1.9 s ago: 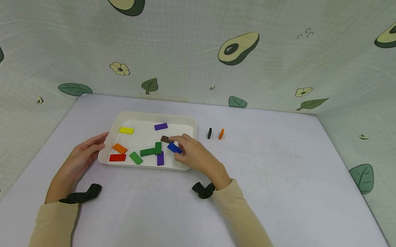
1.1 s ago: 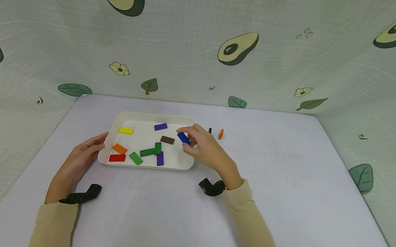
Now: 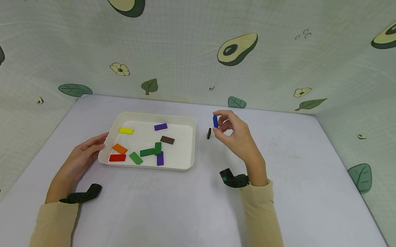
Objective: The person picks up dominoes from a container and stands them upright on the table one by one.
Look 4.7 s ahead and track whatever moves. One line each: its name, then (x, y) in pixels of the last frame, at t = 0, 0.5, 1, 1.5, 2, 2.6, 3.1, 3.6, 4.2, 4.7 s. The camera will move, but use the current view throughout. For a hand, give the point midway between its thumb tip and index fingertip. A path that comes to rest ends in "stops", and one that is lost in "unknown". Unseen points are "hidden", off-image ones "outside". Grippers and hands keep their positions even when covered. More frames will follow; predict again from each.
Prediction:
blue domino: (215, 121) (229, 119) (235, 121) (235, 125) (232, 128) (231, 132) stops
right hand: (215, 123) (229, 120) (235, 122) (235, 126) (233, 130) (232, 133) (232, 133) (232, 136) stops

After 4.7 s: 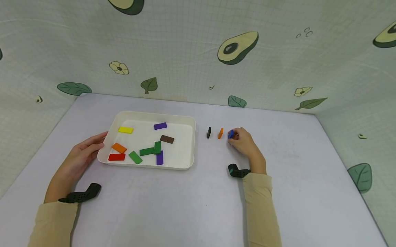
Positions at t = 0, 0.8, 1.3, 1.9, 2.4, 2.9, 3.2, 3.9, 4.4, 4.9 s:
right hand: (232, 137) (231, 135) (234, 129) (229, 123) (213, 127) (197, 133) (191, 137) (178, 147) (172, 152) (169, 157)

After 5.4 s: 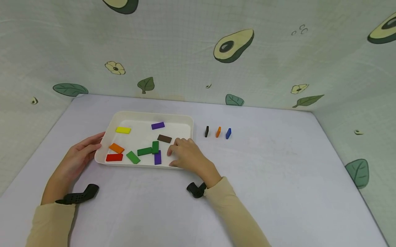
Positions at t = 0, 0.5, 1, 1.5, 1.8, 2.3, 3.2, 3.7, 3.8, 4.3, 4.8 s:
green domino: (155, 147) (155, 147) (155, 149) (157, 151) (159, 151) (160, 150) (170, 138) (194, 122) (198, 121) (222, 115) (234, 117)
right hand: (169, 163) (164, 156) (149, 159) (153, 155) (154, 154) (156, 151) (166, 139) (193, 124) (198, 123) (222, 115) (235, 116)

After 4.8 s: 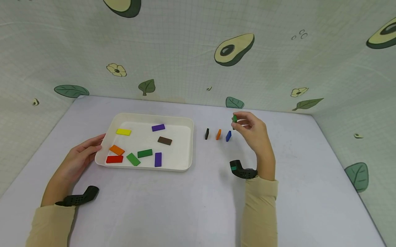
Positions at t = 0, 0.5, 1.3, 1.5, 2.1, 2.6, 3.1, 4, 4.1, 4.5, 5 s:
green domino: (235, 119) (241, 124) (243, 136) (243, 136) (241, 136) stops
right hand: (235, 119) (241, 122) (244, 134) (245, 135) (244, 136) (242, 135) stops

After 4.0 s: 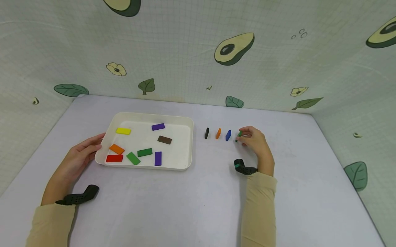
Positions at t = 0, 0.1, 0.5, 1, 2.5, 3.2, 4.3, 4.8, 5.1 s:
right hand: (241, 135) (241, 135) (240, 135) (239, 135) (226, 124) (208, 127) (185, 134) (175, 139) (169, 141)

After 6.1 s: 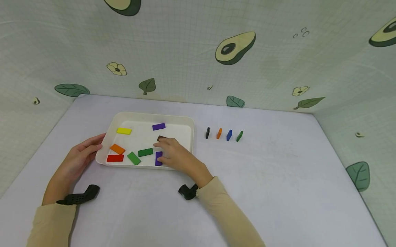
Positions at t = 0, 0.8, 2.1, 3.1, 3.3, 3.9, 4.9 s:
brown domino: (163, 138) (162, 140) (164, 154) (164, 153) (164, 152) (166, 149) (174, 139)
right hand: (156, 154) (158, 155) (161, 156) (161, 155) (161, 155) (163, 150) (172, 141)

